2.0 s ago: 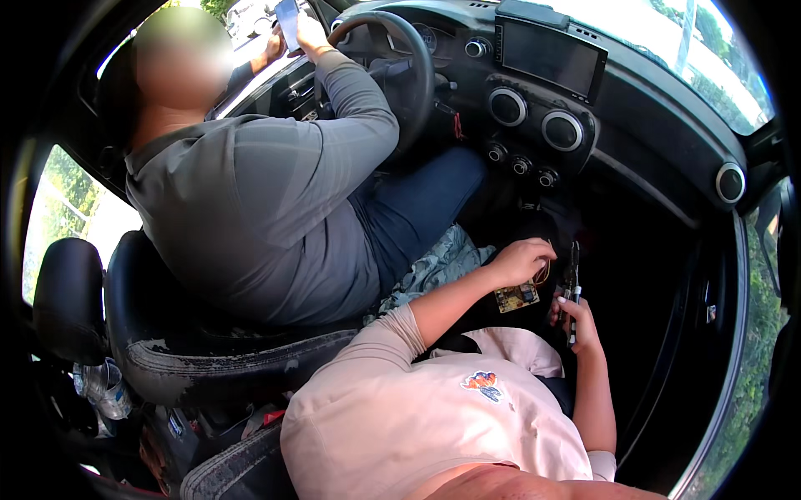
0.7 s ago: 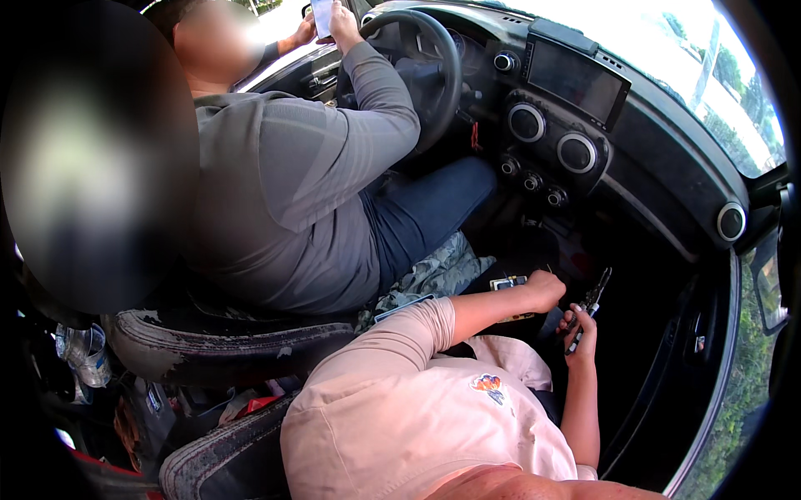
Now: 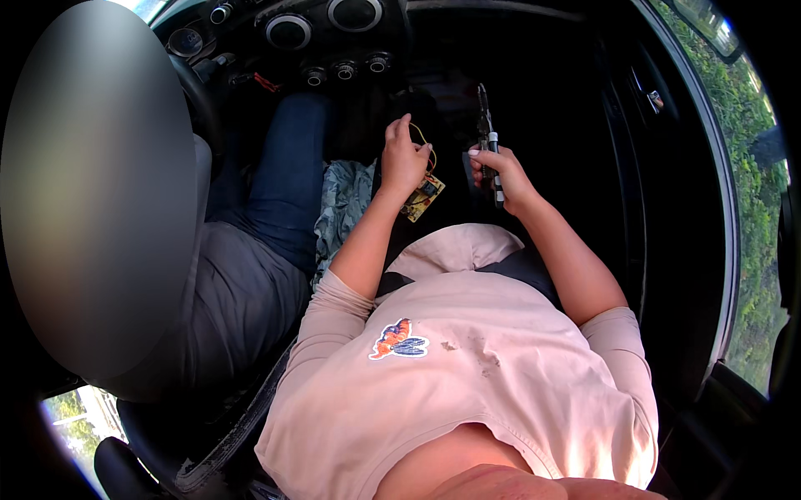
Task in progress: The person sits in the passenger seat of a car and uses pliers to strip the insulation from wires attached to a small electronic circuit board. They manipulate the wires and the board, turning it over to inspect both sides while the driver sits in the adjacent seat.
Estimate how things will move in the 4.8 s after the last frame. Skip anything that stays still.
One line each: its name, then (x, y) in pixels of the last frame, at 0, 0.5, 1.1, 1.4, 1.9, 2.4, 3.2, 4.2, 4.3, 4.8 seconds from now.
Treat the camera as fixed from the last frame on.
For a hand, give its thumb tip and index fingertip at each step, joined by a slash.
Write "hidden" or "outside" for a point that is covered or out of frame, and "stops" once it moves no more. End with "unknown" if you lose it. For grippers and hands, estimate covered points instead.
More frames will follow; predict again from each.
small circuit board with colored wires: (423, 196) (404, 192) (405, 192) (406, 192) (405, 192) (402, 193) (394, 191) stops
wire stripping pliers: (488, 137) (452, 155) (448, 160) (444, 163) (442, 164) (438, 160) (437, 169) (433, 165) (431, 169) (441, 146)
left hand: (427, 146)/(410, 119) (414, 128)/(414, 123) (410, 131)/(415, 135) (410, 132)/(413, 137) (409, 131)/(411, 138) (405, 135)/(403, 131) (403, 130)/(397, 145) (400, 134)/(395, 128) (394, 133)/(390, 133) (351, 122)/(358, 127)
right hand: (471, 153)/(474, 156) (441, 172)/(448, 179) (441, 179)/(436, 181) (438, 186)/(442, 185) (438, 189)/(447, 185) (442, 189)/(451, 173) (433, 195)/(441, 194) (446, 188)/(453, 166) (446, 189)/(451, 165) (437, 182)/(450, 159)

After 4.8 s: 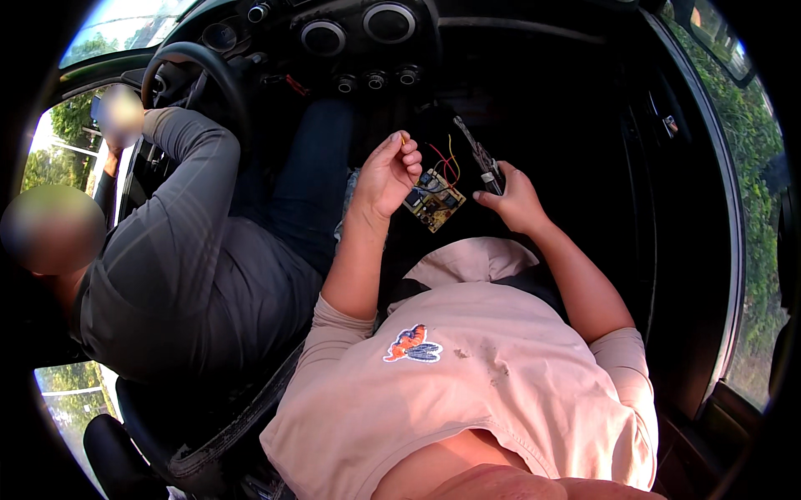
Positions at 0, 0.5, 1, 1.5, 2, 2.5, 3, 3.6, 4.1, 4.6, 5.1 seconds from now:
wire stripping pliers: (483, 162) (484, 162) (483, 164) (486, 160) (483, 162) (485, 161) (482, 164) (480, 182) (475, 186) stops
left hand: (397, 133)/(404, 138) (399, 132)/(409, 135) (379, 131)/(389, 146) (376, 154)/(382, 157) (377, 180)/(381, 178) (412, 160)/(418, 154) (437, 173)/(444, 163) (437, 155)/(447, 164) (438, 161)/(443, 170) stops
right hand: (478, 197)/(491, 176) (478, 197)/(491, 175) (478, 198)/(491, 176) (479, 195)/(491, 173) (477, 196)/(488, 175) (478, 194)/(491, 175) (477, 197)/(489, 180) (474, 207)/(471, 206) (472, 214)/(472, 214) (469, 217)/(477, 213) (471, 215)/(479, 208)

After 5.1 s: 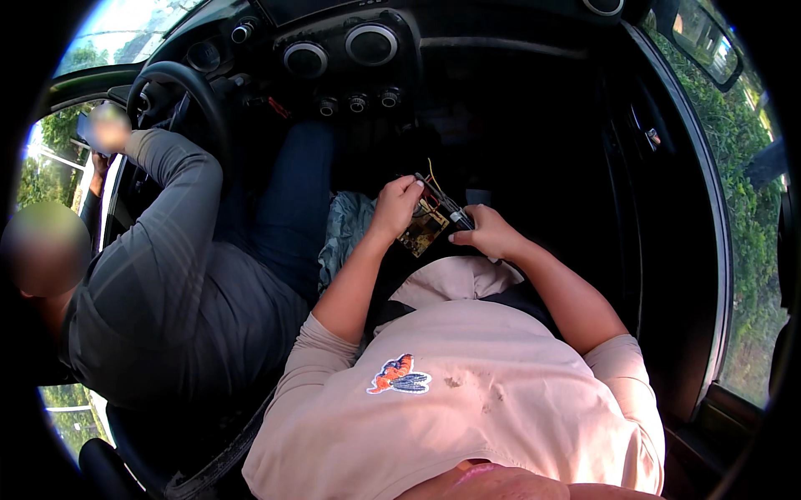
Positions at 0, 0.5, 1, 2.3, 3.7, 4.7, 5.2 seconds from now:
wire stripping pliers: (452, 211) (451, 210) (476, 195) (472, 193) (462, 212) (454, 217) (454, 214)
left hand: (419, 184)/(421, 195) (422, 181)/(420, 192) (408, 174)/(420, 181) (398, 202)/(397, 206) (421, 193)/(428, 192) (418, 193)/(421, 197) (419, 188)/(423, 200)
right hand: (454, 239)/(462, 231) (457, 238)/(467, 230) (465, 209)/(466, 215) (466, 208)/(466, 217) (460, 237)/(455, 235) (455, 247)/(466, 238) (459, 242)/(470, 231)

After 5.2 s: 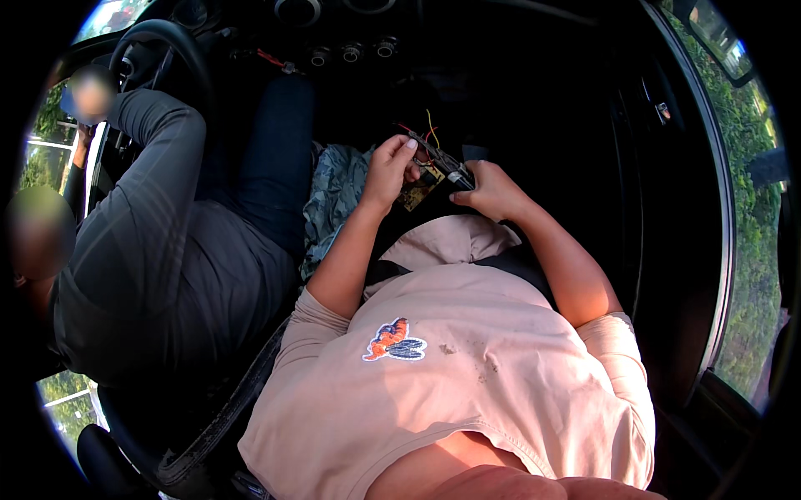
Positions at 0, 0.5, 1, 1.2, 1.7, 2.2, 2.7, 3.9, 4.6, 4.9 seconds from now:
wire stripping pliers: (451, 169) (452, 170) (484, 144) (482, 145) (472, 150) (456, 169) (451, 172) (450, 170) (485, 141) (502, 139)
left hand: (414, 140)/(418, 152) (418, 144)/(415, 158) (360, 139)/(360, 138) (376, 161)/(368, 167) (401, 150)/(401, 146) (412, 140)/(418, 143) (413, 143)/(416, 149) (417, 140)/(411, 154) (386, 133)/(394, 132) (364, 142)/(368, 134)
right hand: (455, 198)/(467, 188) (460, 196)/(473, 182) (470, 153)/(474, 163) (467, 158)/(473, 166) (459, 172)/(461, 177) (452, 192)/(452, 197) (448, 198)/(455, 199) (455, 199)/(464, 189) (467, 158)/(473, 163) (493, 166)/(511, 138)

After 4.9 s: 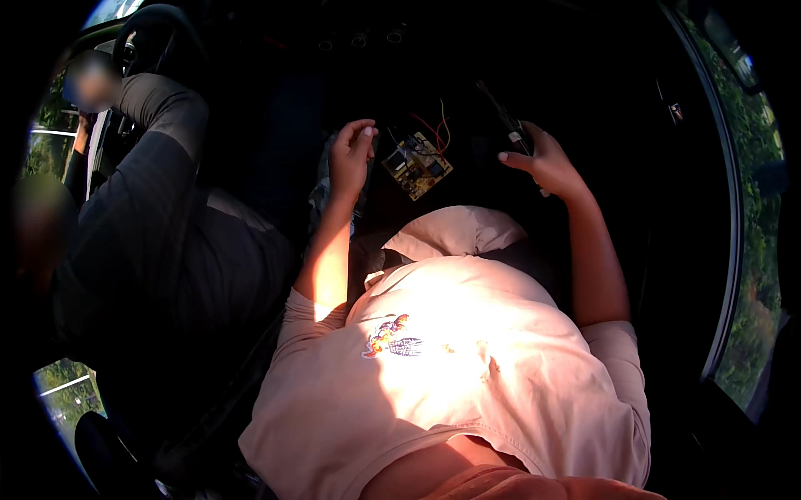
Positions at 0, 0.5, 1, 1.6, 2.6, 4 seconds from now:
small circuit board with colored wires: (417, 166) (424, 167) (417, 166) (429, 122) (435, 140) (450, 166)
wire stripping pliers: (513, 130) (532, 143) (551, 158) stops
left hand: (370, 129)/(375, 121) (404, 169)/(396, 155) (400, 174)/(389, 146) (412, 157)/(384, 117) (438, 186)/(386, 136) (412, 119)/(409, 124)
right hand: (502, 158)/(520, 130) (538, 177)/(562, 147) (435, 186)/(444, 153) (458, 148)/(468, 98) (473, 151)/(480, 95) (461, 152)/(464, 105)

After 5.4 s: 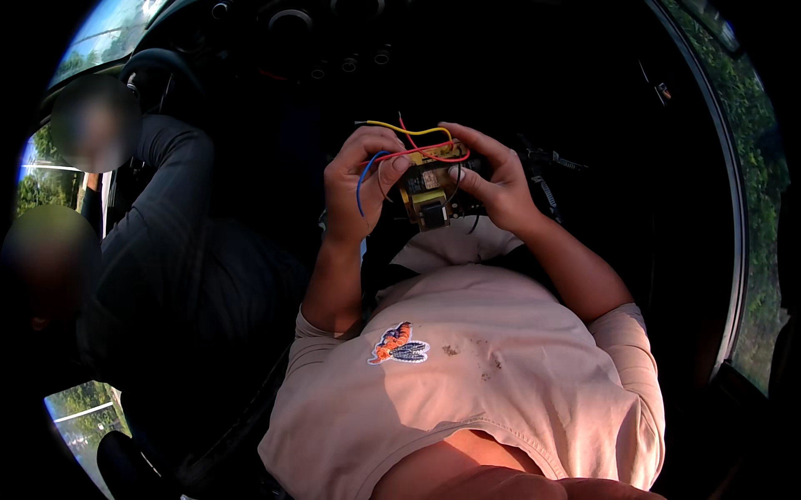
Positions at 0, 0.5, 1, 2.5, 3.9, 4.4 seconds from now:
small circuit board with colored wires: (439, 185) (439, 185) (440, 186) (440, 155) (445, 182) (447, 184)
left hand: (409, 157)/(403, 154) (405, 156)/(394, 155) (406, 152)/(397, 153) (425, 176)/(422, 170) (399, 143)/(414, 140) (418, 158)/(425, 147)
right hand: (449, 172)/(443, 124) (448, 175)/(441, 125) (448, 172)/(442, 127) (461, 189)/(464, 181) (463, 143)/(448, 143) (480, 134)/(448, 147)

